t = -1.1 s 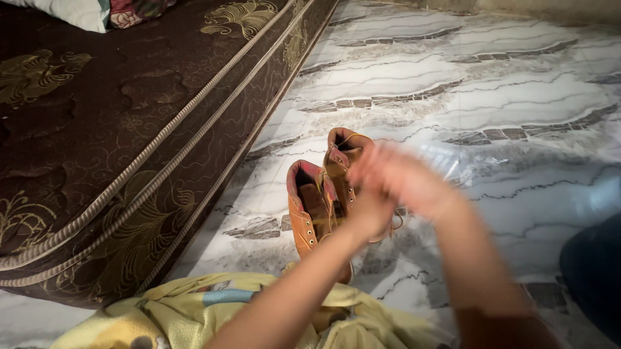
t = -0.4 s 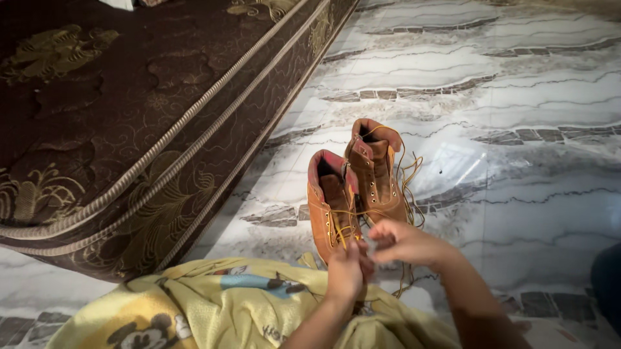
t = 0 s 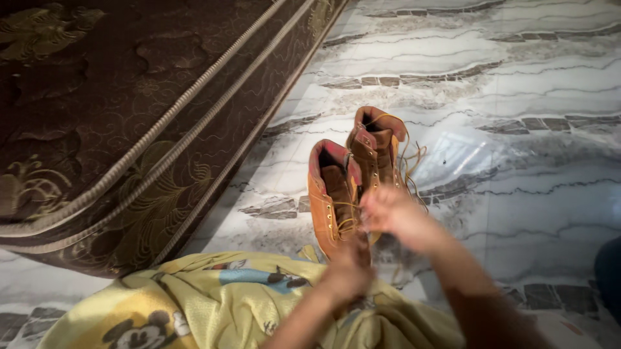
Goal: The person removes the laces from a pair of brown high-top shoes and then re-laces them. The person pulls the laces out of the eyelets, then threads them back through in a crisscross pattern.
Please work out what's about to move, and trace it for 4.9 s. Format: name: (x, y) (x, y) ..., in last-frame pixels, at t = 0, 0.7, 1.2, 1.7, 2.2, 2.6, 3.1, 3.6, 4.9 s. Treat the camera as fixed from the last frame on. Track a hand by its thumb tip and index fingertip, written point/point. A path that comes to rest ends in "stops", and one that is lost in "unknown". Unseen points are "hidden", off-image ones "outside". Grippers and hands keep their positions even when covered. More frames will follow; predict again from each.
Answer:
yellow shoelace: (349, 223) (369, 235) (362, 264) (353, 256) (356, 254) (353, 256) (344, 246) (338, 224) (345, 144)
left hand: (363, 253)/(361, 239) (398, 285)/(424, 263) (321, 220)/(335, 209) (320, 228)/(324, 219) (323, 220)/(326, 215) (322, 229)/(320, 224) (318, 224)/(319, 220) (321, 163)/(309, 151) (299, 190)/(311, 182)
right hand: (367, 199)/(361, 203) (336, 213)/(336, 218) (340, 226)/(339, 224) (336, 224)/(336, 221) (336, 223)/(335, 222) (338, 223)/(334, 203) (336, 228)/(333, 202) (320, 196)/(322, 203) (362, 106)/(354, 129)

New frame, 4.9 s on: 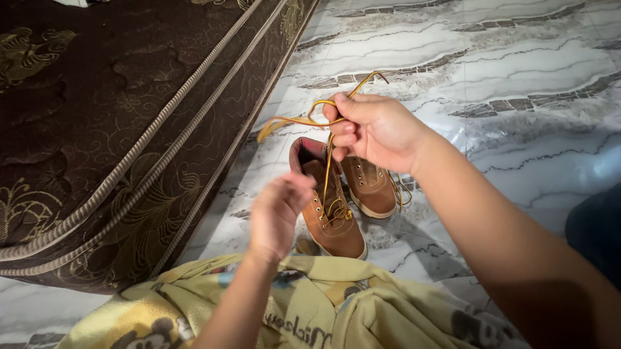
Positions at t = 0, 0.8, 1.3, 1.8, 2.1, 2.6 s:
yellow shoelace: (328, 131) (307, 161) (315, 166) (320, 186) (324, 164) (315, 200)
left hand: (290, 180)/(301, 172) (272, 181)/(280, 179) (295, 183)/(298, 183) (310, 217)/(305, 225) (279, 194)/(282, 162) (324, 173)/(334, 177)
right hand: (339, 95)/(334, 116) (342, 184)/(333, 189) (357, 188)/(351, 189) (346, 210)/(341, 211) (352, 161)/(341, 159) (316, 235)/(307, 239)

